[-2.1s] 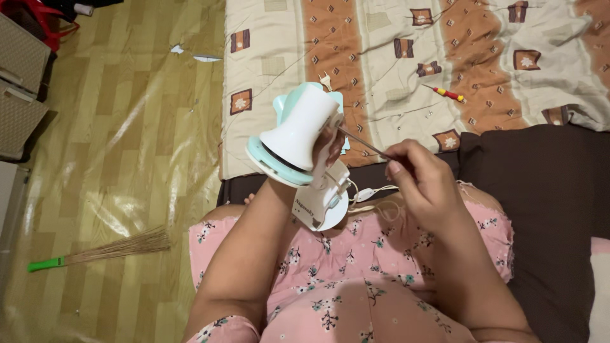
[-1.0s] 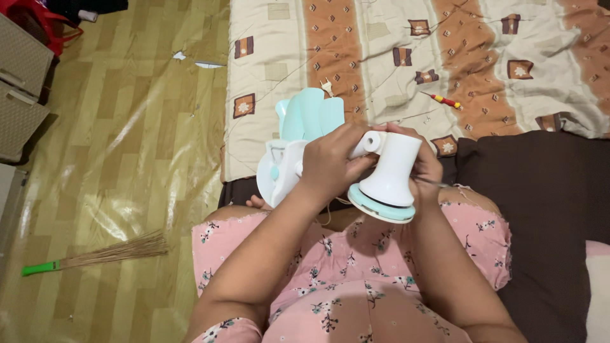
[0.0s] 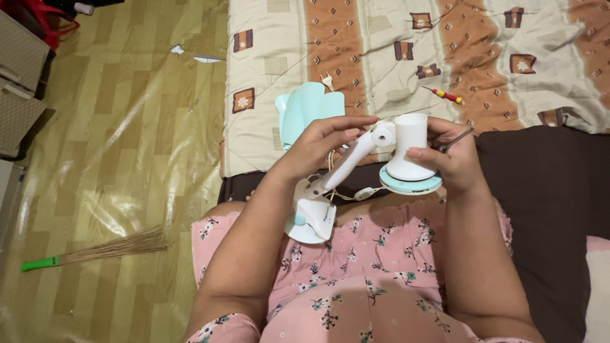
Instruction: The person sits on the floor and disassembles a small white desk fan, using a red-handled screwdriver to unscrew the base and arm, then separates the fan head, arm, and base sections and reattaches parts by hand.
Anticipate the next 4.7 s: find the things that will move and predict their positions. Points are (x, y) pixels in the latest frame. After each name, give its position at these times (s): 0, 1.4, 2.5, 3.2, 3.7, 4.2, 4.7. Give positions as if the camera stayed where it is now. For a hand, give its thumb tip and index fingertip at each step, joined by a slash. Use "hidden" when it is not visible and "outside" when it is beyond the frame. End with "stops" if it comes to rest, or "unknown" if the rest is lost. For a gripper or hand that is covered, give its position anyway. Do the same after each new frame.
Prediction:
white and mint clip-on desk fan body: (349, 160) (363, 159) (366, 167) (347, 149) (345, 150) (340, 155) (343, 157)
thin dark metal tool: (456, 140) (390, 191) (399, 207) hidden hidden (348, 138) (355, 137)
left hand: (357, 133)/(375, 121) (360, 165)/(374, 143) (353, 173)/(360, 142) (350, 136)/(357, 139) (345, 138)/(352, 140) (343, 142)/(341, 143) (341, 139)/(337, 144)
right hand: (412, 152)/(406, 130) (371, 163)/(377, 143) (382, 174)/(385, 154) (368, 154)/(367, 143) (345, 147)/(345, 141) (340, 157)/(337, 144) (342, 150)/(340, 143)

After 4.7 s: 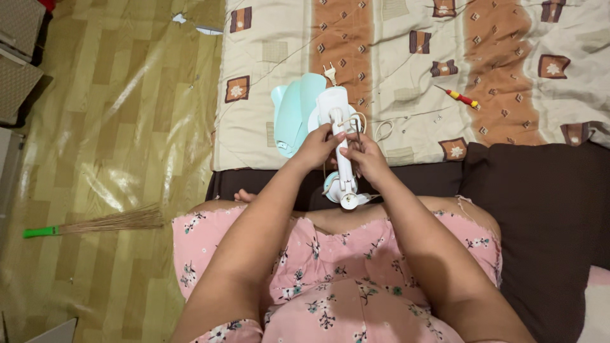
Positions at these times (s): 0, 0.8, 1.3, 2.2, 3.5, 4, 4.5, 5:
white and mint clip-on desk fan body: (343, 154) (340, 149) (339, 149) (338, 150) (336, 152) (337, 152) (339, 149) (344, 140)
thin dark metal tool: (357, 134) (353, 136) (358, 136) (355, 138) (351, 128) (352, 128) (355, 127) (369, 148)
left hand: (343, 134)/(338, 139) (344, 155)/(340, 144) (344, 154)/(341, 142) (340, 141)/(337, 139) (337, 135)/(335, 123) (336, 136)/(335, 122) (339, 133)/(337, 117) (349, 139)/(344, 110)
right hand: (342, 148)/(341, 139) (345, 170)/(345, 152) (343, 166)/(342, 149) (343, 161)/(343, 151) (337, 150)/(334, 136) (336, 150)/(335, 139) (338, 148)/(336, 131) (347, 154)/(347, 124)

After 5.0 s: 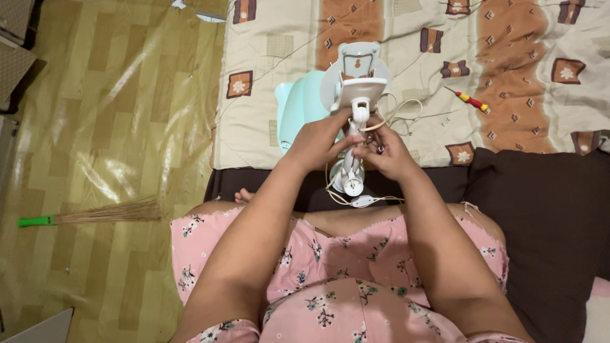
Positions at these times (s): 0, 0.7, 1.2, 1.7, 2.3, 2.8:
left hand: (361, 138)/(356, 108) (341, 114)/(348, 104) (335, 109)/(349, 103) (340, 111)/(354, 110) (348, 122)/(350, 117) (344, 122)/(352, 111)
right hand: (357, 153)/(358, 122) (350, 153)/(354, 129) (338, 154)/(355, 133) (348, 156)/(351, 131) (357, 157)/(355, 133) (356, 154)/(355, 133)

